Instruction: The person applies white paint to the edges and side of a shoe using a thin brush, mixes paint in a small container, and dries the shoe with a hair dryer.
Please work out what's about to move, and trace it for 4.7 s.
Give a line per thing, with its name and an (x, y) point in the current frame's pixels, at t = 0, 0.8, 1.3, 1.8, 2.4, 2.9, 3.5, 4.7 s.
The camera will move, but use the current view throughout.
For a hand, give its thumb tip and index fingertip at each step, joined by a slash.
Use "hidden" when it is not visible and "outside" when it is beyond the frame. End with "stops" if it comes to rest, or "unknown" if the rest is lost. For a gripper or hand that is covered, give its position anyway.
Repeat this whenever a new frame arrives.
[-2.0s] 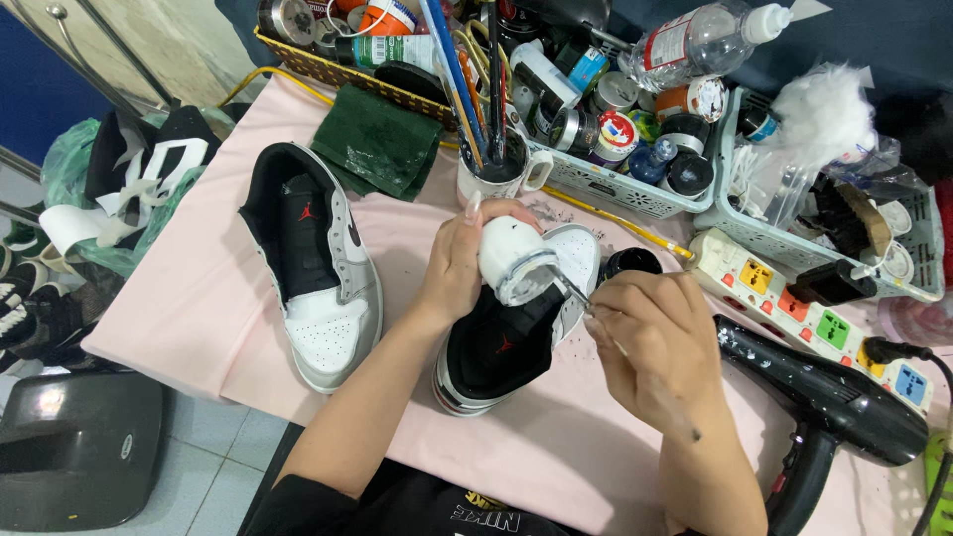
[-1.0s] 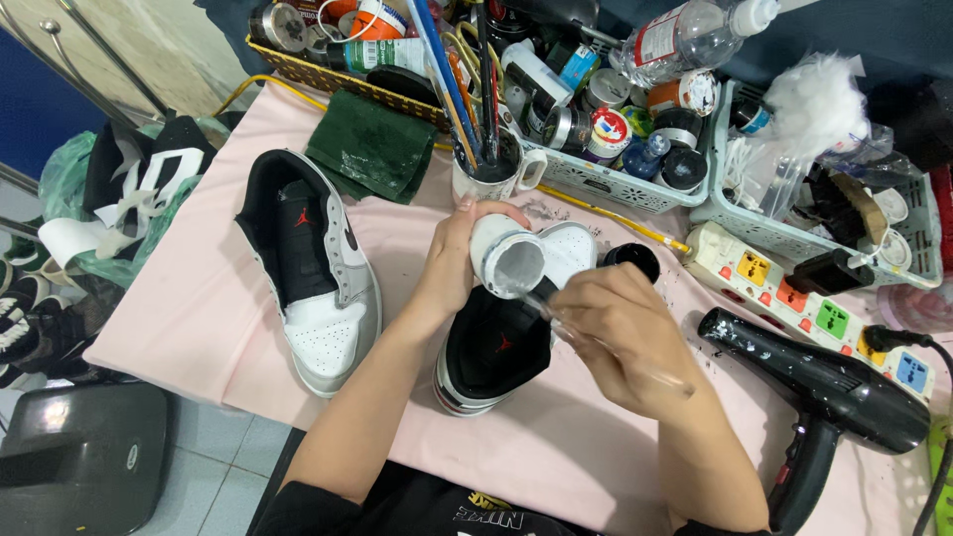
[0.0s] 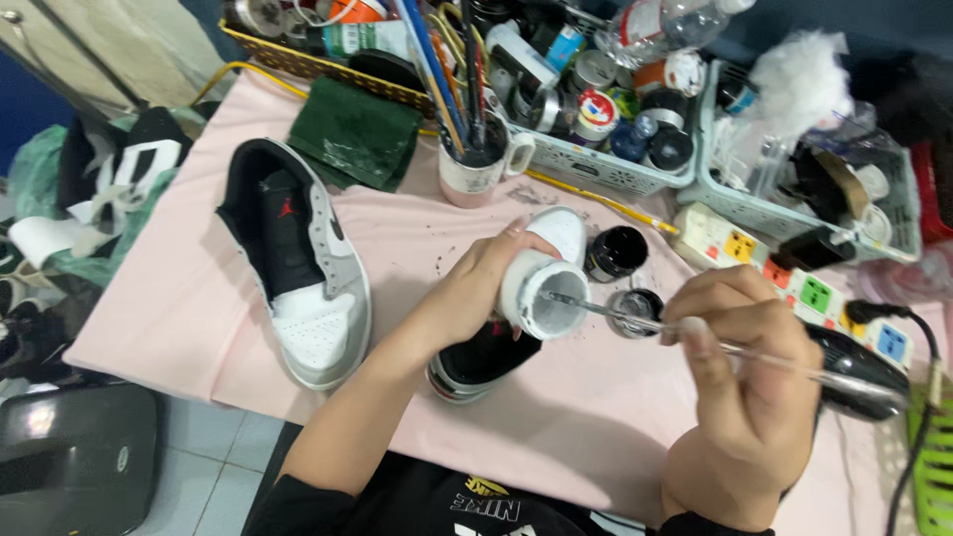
small white paint jar: (543, 293) (609, 390) (599, 372) (608, 368) (608, 355) (611, 357) (604, 354) (611, 374)
thin clear-handled paintbrush: (715, 345) (766, 489) (682, 452) (724, 435) (734, 444) (726, 448) (760, 477) outside
left hand: (512, 223)/(555, 271) (580, 344)/(630, 371) (562, 335)/(608, 346) (571, 338)/(607, 331) (582, 339)/(599, 317) (581, 338)/(604, 317) (562, 322)/(600, 310) (573, 326)/(626, 339)
right hand: (687, 323)/(708, 336) (784, 464)/(780, 490) (665, 437)/(684, 448) (720, 414)/(721, 429) (744, 434)/(738, 443) (706, 432)/(710, 435) (768, 474)/(785, 476) outside

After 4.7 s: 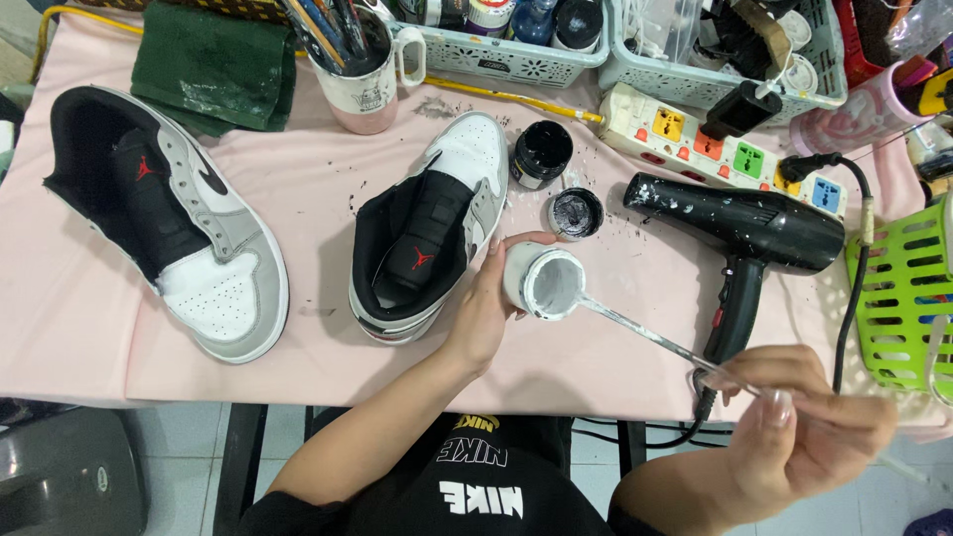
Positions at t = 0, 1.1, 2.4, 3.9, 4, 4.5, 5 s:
small white paint jar: (543, 281) (549, 285) (531, 277) (528, 279) (527, 282) (533, 297) (533, 298)
thin clear-handled paintbrush: (752, 389) (700, 335) (633, 244) (730, 326) (705, 343) (631, 390) (625, 376)
left hand: (497, 239)/(554, 243) (497, 256)/(543, 241) (485, 252)/(530, 250) (480, 248)/(533, 252) (477, 251)/(531, 253) (486, 255)/(546, 262) (487, 254)/(545, 263)
right hand: (780, 386)/(809, 394) (728, 321)/(721, 338) (628, 242)/(638, 244) (785, 326)/(779, 341) (772, 349)/(775, 357) (600, 355)/(624, 369) (597, 348)/(617, 356)

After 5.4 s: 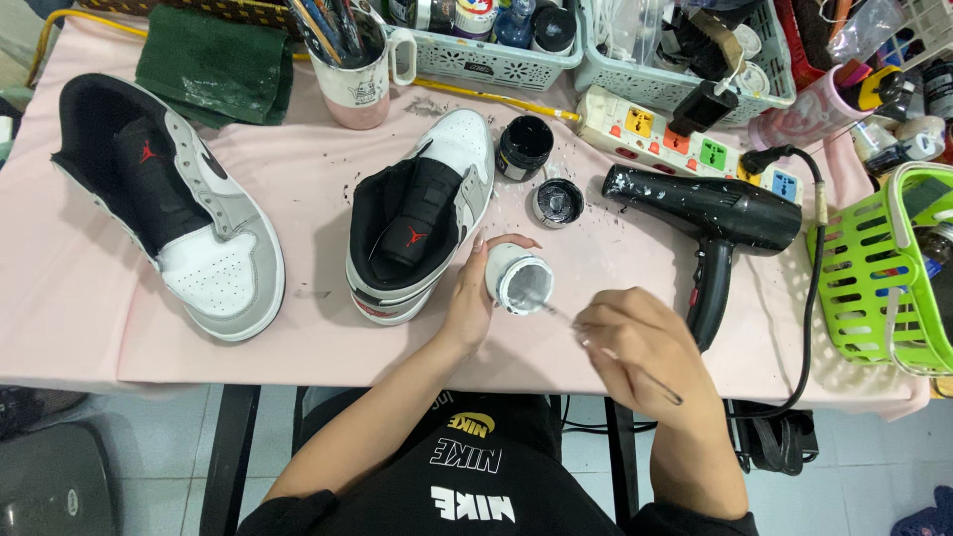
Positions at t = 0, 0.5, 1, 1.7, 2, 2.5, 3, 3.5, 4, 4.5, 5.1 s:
small white paint jar: (520, 278) (520, 277) (515, 267) (512, 266) (512, 269) (513, 273) (514, 278) (516, 288) (348, 210) (351, 212) (338, 205)
thin clear-handled paintbrush: (602, 345) (614, 340) (622, 214) (685, 218) (708, 281) (643, 328) (605, 233) (683, 200) (662, 93) outside outside
left hand: (475, 239)/(529, 246) (476, 238)/(530, 246) (467, 235)/(519, 242) (465, 237)/(514, 242) (464, 233)/(517, 239) (464, 234)/(521, 241) (469, 244)/(518, 250) (470, 245)/(527, 254) (290, 205)/(337, 174) (286, 205)/(339, 181) (273, 201)/(326, 172)
right hand: (583, 338)/(592, 339) (586, 319)/(607, 327) (621, 211)/(629, 214) (702, 207)/(708, 221) (752, 280)/(755, 289) (649, 309)/(664, 321) (598, 228)/(606, 229) (721, 182)/(718, 206) (659, 70)/(664, 100) outside outside

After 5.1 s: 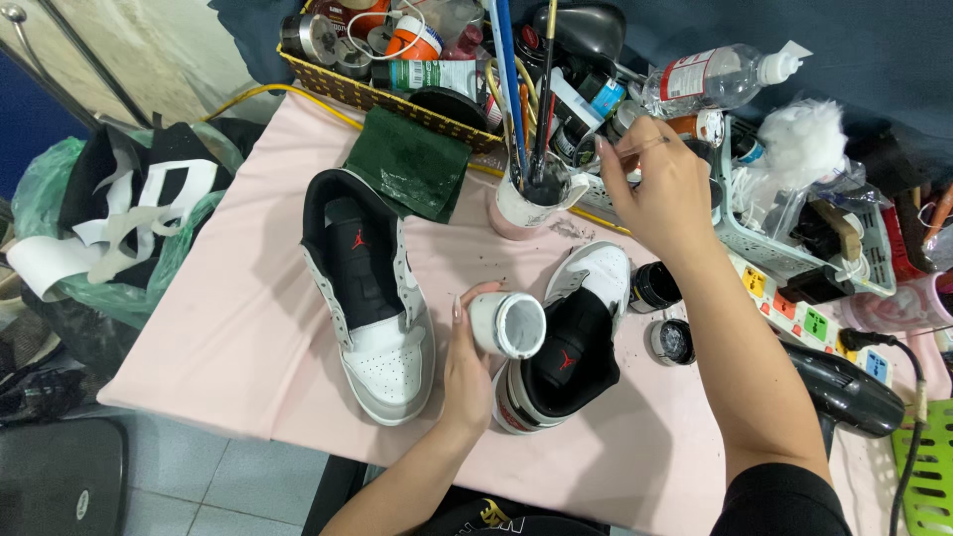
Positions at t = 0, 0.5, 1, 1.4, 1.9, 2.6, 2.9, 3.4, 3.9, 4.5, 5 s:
small white paint jar: (506, 323) (481, 306) (496, 338) (514, 362) (530, 386) (538, 391) (559, 396) (572, 403) (572, 401) (577, 403) (580, 419)
thin clear-handled paintbrush: (614, 158) (674, 160) (618, 433) (637, 475) (667, 506) (669, 513) (699, 519) outside outside outside outside
left hand: (451, 308)/(498, 288) (429, 297)/(468, 268) (437, 311)/(494, 294) (456, 327)/(518, 318) (474, 348)/(536, 338) (485, 353)/(546, 346) (507, 353)/(567, 355) (523, 366)/(579, 357) (523, 359)/(582, 357) (529, 362)/(583, 358) (540, 372)/(595, 376)
right hand: (601, 146)/(627, 154) (684, 138)/(692, 161) (569, 413)/(594, 410) (599, 454)/(617, 467) (625, 467)/(645, 489) (632, 495)/(665, 509) (656, 481)/(684, 505) outside (667, 535)/outside (656, 510)/outside outside

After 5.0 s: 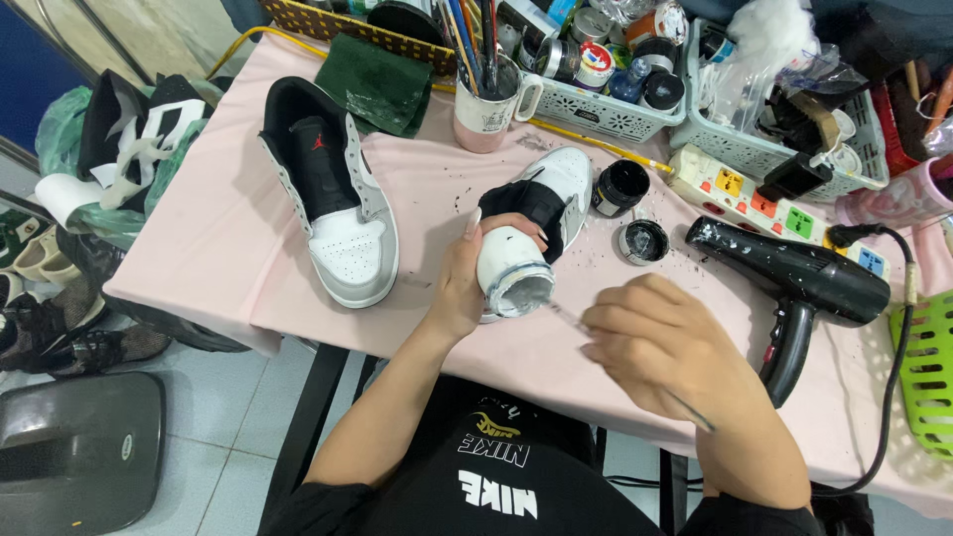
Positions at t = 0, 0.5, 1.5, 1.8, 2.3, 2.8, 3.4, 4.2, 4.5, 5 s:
small white paint jar: (515, 271) (519, 267) (516, 248) (515, 249) (503, 234) (506, 225) (539, 237) (535, 227) (562, 245) (540, 229)
thin clear-handled paintbrush: (621, 359) (652, 341) (612, 328) (627, 293) (664, 280) (675, 274) (681, 274) (681, 277) (683, 282) (703, 286)
left hand: (469, 220)/(533, 235) (469, 221)/(532, 228) (470, 210)/(524, 217) (467, 211)/(523, 216) (465, 207)/(496, 193) (481, 213)/(492, 181) (517, 245)/(521, 196) (525, 241)/(522, 187) (552, 262)/(556, 209) (527, 258)/(514, 182)
right hand: (578, 354)/(604, 342) (623, 321)/(650, 321) (588, 316)/(611, 320) (653, 285)/(659, 293) (717, 270)/(709, 286) (724, 263)/(714, 281) (716, 255)/(701, 280) (725, 264)/(719, 288) (704, 264)/(701, 281) (749, 283)/(743, 296)

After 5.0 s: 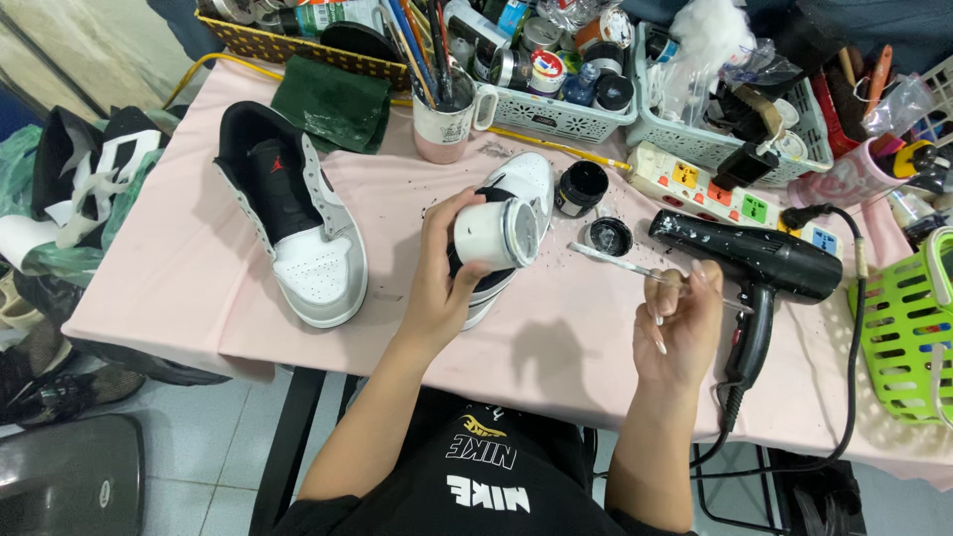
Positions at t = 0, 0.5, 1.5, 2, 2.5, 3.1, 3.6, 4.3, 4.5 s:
small white paint jar: (496, 235) (526, 285) (549, 287) (548, 293) (544, 289) (545, 289) (532, 281) (519, 259) (533, 269)
thin clear-handled paintbrush: (660, 277) (722, 345) (676, 398) (668, 391) (660, 379) (647, 382) (678, 307) (690, 302) (657, 316)
left hand: (485, 263)/(468, 192) (525, 328)/(506, 238) (541, 325)/(542, 254) (535, 323)/(545, 264) (532, 321)/(541, 262) (531, 316)/(542, 264) (522, 309)/(526, 252) (519, 293)/(510, 233) (528, 300)/(527, 245)
right hand: (701, 270)/(696, 283) (781, 349)/(770, 349) (668, 385)/(678, 382) (624, 346)/(642, 356) (611, 343)/(631, 342) (606, 351)/(624, 357) (725, 295)/(700, 316) (737, 302)/(718, 311) (690, 326)/(685, 326)

